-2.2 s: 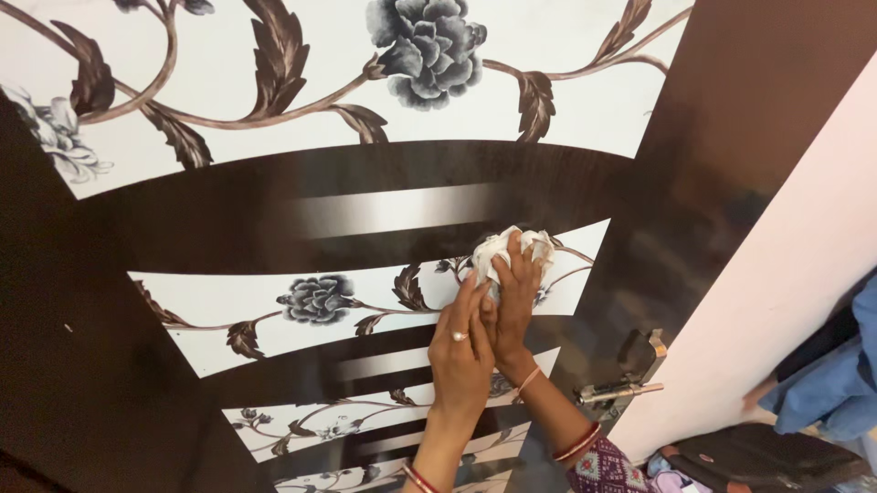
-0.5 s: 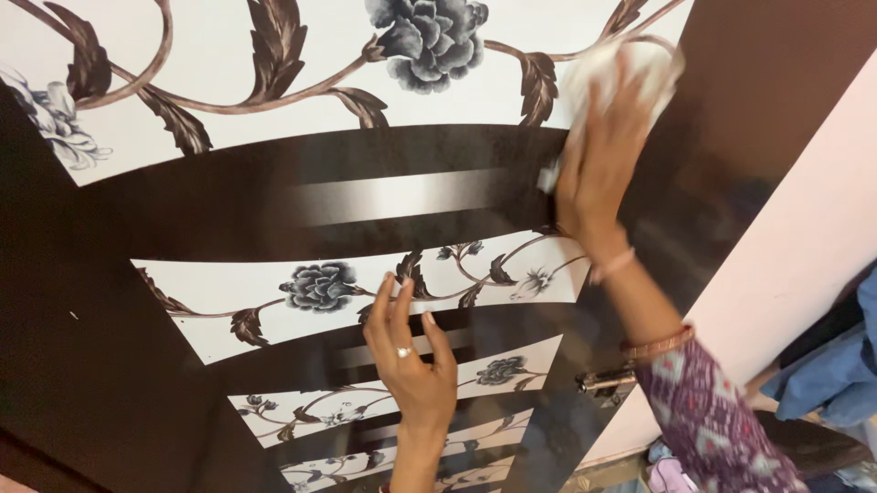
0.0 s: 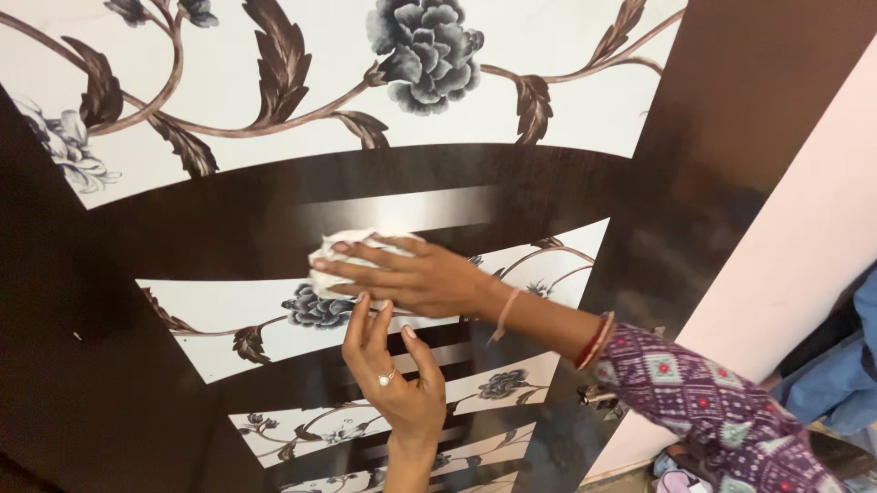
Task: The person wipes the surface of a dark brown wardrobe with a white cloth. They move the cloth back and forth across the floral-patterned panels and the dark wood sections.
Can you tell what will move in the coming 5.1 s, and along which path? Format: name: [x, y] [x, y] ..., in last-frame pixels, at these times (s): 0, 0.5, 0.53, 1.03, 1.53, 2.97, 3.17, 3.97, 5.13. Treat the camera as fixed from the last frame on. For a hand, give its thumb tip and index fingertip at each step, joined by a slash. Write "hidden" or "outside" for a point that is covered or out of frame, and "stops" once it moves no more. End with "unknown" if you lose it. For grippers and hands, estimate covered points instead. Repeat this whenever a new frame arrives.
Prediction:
white cloth: [356, 260] outside [712, 10] [596, 271] hidden [671, 28] [538, 22] outside [467, 243]
left hand: [406, 327]/[384, 301] [473, 307]/[454, 269] [474, 307]/[455, 269] [472, 303]/[451, 266] [471, 302]/[453, 266] [467, 312]/[444, 272] [465, 313]/[442, 276] [452, 315]/[428, 279] [453, 332]/[430, 299]
right hand: [363, 280]/[314, 269] [651, 24]/outside [642, 61]/[679, 10] [553, 280]/[584, 254] [589, 70]/[612, 20] [625, 32]/outside [516, 2]/[535, 16] outside [477, 261]/[444, 242]

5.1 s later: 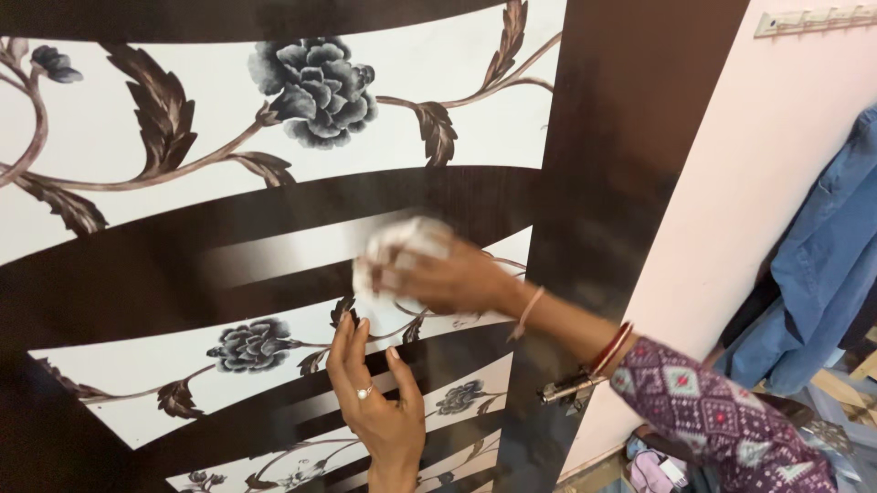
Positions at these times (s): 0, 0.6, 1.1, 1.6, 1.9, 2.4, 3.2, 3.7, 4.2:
white cloth: [397, 257] [530, 155] [539, 190] [536, 338] [606, 160] [623, 202] [568, 260] [453, 193] [483, 223]
left hand: [390, 349]/[361, 320] [402, 341]/[374, 311] [406, 338]/[380, 310] [416, 345]/[391, 316] [423, 342]/[400, 313] [443, 342]/[425, 313] [478, 337]/[463, 305] [490, 262]/[472, 212] [527, 273]/[497, 222]
right hand: [410, 274]/[373, 260] [501, 185]/[515, 145] [506, 216]/[525, 178] [517, 333]/[555, 317] [578, 160]/[625, 142] [604, 203]/[642, 186] [549, 272]/[582, 247] [462, 217]/[491, 187] [474, 294]/[499, 254]

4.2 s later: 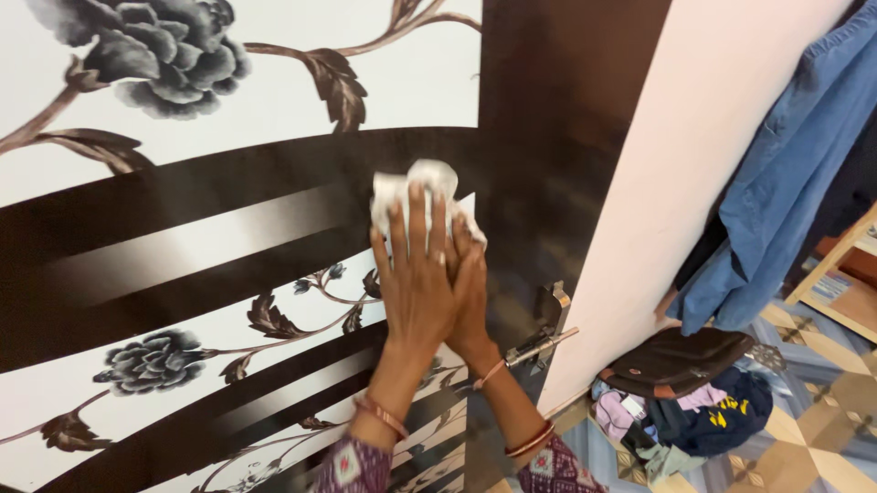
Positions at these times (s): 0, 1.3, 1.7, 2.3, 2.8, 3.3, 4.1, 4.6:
white cloth: [422, 199] [473, 63] [409, 105] [430, 230] [235, 87] outside outside [132, 267]
left hand: [476, 252]/[437, 197] [456, 45]/outside [433, 184]/[444, 106] [425, 262]/[445, 206] [251, 95]/[179, 36] outside outside [189, 280]/[140, 236]
right hand: [420, 280]/[443, 232] [490, 278]/[521, 238] [457, 275]/[506, 225] [457, 275]/[504, 223] [394, 252]/[427, 184] [394, 253]/[421, 188] [373, 265]/[409, 198] [370, 295]/[395, 234]

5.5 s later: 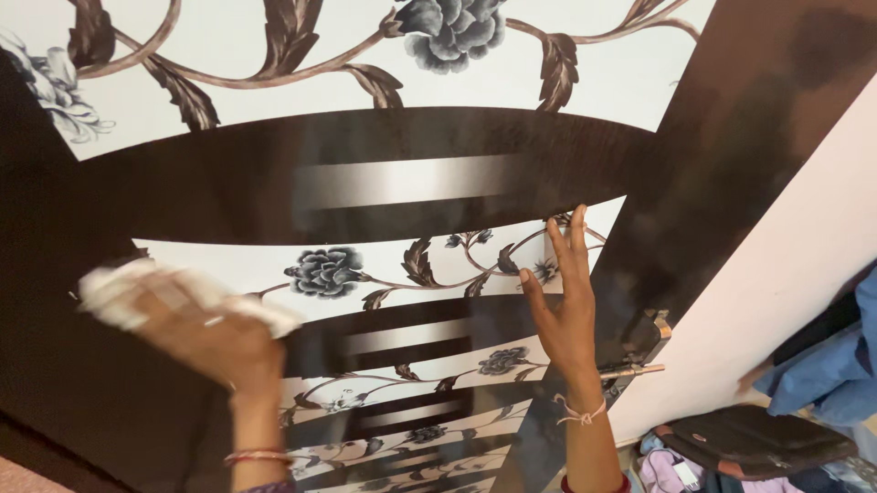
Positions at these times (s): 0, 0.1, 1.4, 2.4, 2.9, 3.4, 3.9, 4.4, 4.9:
white cloth: [178, 294] [161, 324] [458, 292] [456, 241] [241, 243] [529, 230] [187, 194] [484, 71] [305, 24]
left hand: [240, 296]/[179, 276] [215, 315]/[147, 298] [494, 293]/[468, 264] [495, 256]/[463, 225] [330, 262]/[288, 236] [538, 260]/[545, 222] [255, 221]/[180, 201] [514, 117]/[491, 53] [321, 37]/outside
right hand: [522, 272]/[549, 219] [521, 272]/[549, 218] [577, 267]/[598, 228] [576, 272]/[620, 231] [565, 276]/[612, 226] [564, 276]/[608, 226] [565, 277]/[602, 227] [573, 286]/[607, 233] [574, 285]/[609, 234]

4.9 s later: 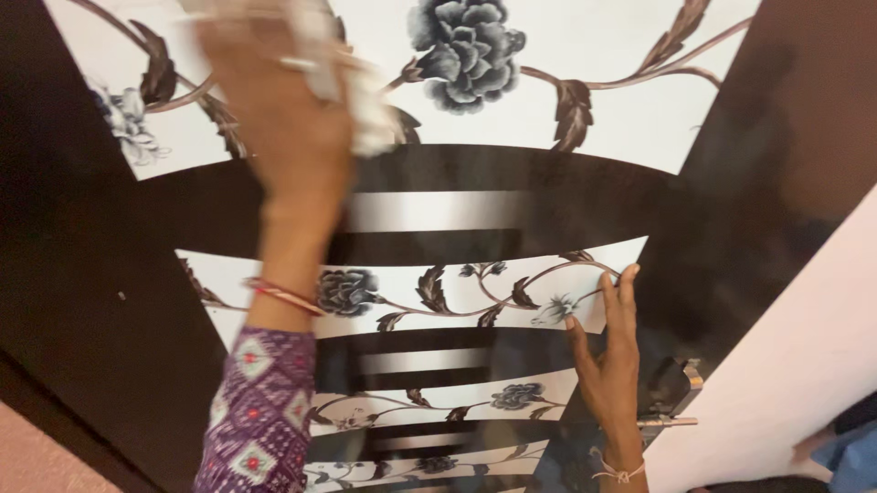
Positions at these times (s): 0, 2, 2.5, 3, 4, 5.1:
white cloth: [322, 68] [522, 127] [491, 183] [434, 104] [295, 100] [236, 95]
left hand: [336, 79]/[296, 22] [531, 162]/[535, 102] [479, 228]/[482, 217] [441, 111]/[423, 44] [291, 106]/[223, 40] [189, 55]/[118, 9]

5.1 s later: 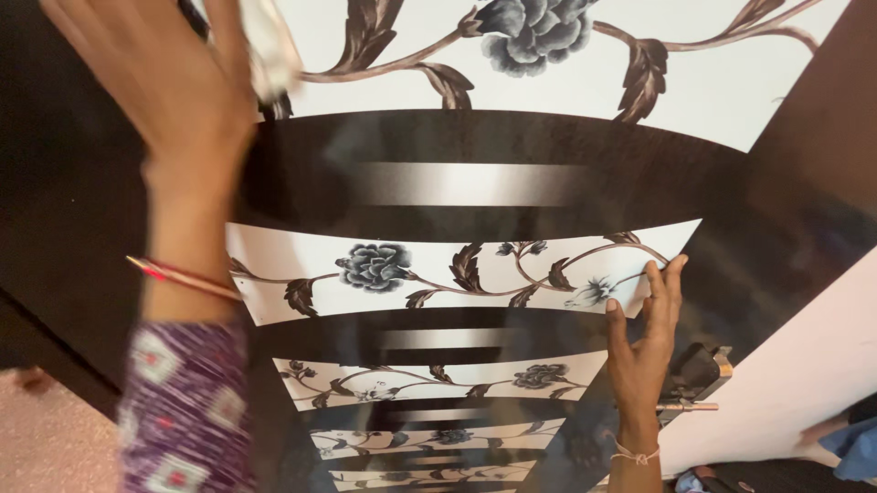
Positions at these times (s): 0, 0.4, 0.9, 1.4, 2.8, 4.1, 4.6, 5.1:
white cloth: [263, 48] [299, 328] [183, 54] [264, 142] hidden hidden outside outside
left hand: outside [330, 313]/[264, 306] [269, 68]/[155, 30] [343, 132]/[249, 93] [432, 354]/[416, 295] [394, 318]/[362, 272] [411, 305]/[376, 262] [421, 295]/[392, 249]
right hand: [610, 301]/[651, 263] [611, 305]/[653, 265] [611, 309]/[651, 267] [614, 305]/[653, 265] [429, 342]/[405, 291] [610, 35]/outside [264, 26]/outside outside

